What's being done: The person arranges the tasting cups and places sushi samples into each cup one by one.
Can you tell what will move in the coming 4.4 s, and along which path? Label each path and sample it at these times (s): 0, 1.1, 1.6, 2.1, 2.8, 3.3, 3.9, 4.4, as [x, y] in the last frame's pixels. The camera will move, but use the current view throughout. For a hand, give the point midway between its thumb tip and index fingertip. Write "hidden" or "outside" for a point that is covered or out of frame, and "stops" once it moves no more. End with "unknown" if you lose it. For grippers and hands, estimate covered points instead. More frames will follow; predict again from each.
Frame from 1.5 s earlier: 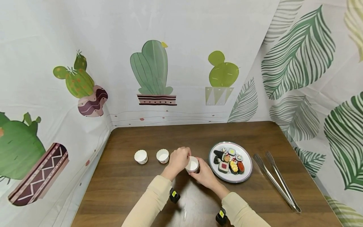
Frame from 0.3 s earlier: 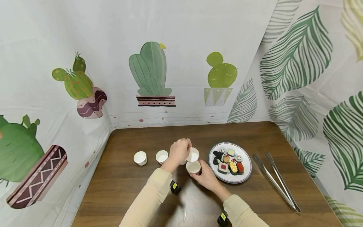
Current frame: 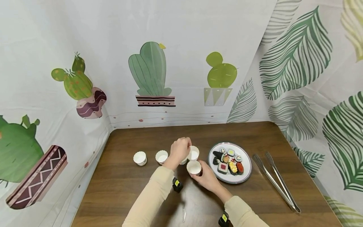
white paper cup: [193, 153] [196, 152] [198, 154] stops
stack of white paper cups: [195, 168] [200, 171] [202, 172] [204, 173] [207, 174] [206, 173] [204, 174] [203, 174]
left hand: [191, 147] [194, 147] [196, 148] [197, 150] stops
right hand: [195, 169] [200, 171] [203, 172] [205, 174] [208, 175] [208, 174] [206, 175] [204, 175]

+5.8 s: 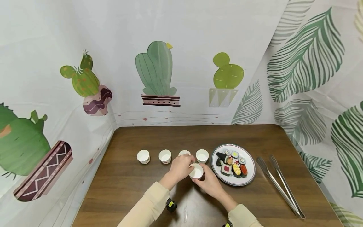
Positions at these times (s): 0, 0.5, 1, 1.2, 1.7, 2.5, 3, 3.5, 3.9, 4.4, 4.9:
white paper cup: hidden hidden [190, 172] [190, 172] [187, 171] [177, 170] [160, 172] [149, 175] [143, 176] [138, 176] [139, 177]
left hand: [194, 166] [190, 167] [188, 167] [187, 167] [185, 165] [175, 164] [158, 167] [146, 171] [140, 171] [134, 172] [135, 173]

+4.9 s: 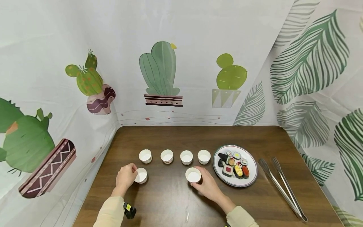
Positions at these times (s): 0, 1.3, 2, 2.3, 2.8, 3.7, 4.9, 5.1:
left hand: [137, 172] [141, 165] [159, 164] [165, 164] [177, 167] [185, 172] stops

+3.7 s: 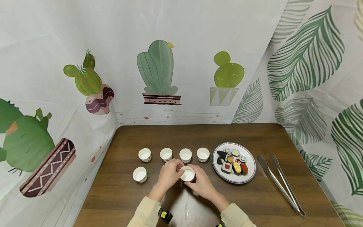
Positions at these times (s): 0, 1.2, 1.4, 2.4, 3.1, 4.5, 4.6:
white paper cup: [187, 173] [186, 173] [186, 173] [174, 171] [168, 172] [164, 174] [164, 174]
left hand: [184, 169] [183, 168] [183, 167] [173, 164] [166, 165] [162, 169] [162, 169]

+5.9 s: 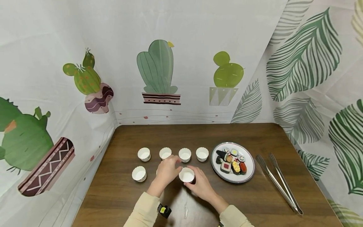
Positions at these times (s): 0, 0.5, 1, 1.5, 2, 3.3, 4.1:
stack of white paper cups: [187, 176] [187, 176] [187, 176] [188, 176] [189, 176] [194, 175] [198, 173]
right hand: [187, 176] [186, 175] [186, 175] [187, 175] [189, 175] [194, 176] [200, 175]

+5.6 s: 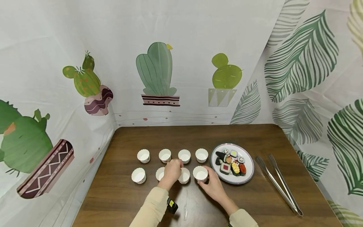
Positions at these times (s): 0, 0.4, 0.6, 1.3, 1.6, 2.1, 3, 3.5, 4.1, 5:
left hand: [181, 169] [182, 169] [182, 169] [182, 169] [182, 168] [178, 168] [171, 169] [164, 168] [156, 168] [148, 166]
right hand: [202, 175] [203, 175] [203, 175] [204, 175] [205, 176] [205, 176] [206, 175] [207, 175] [211, 177] [229, 177]

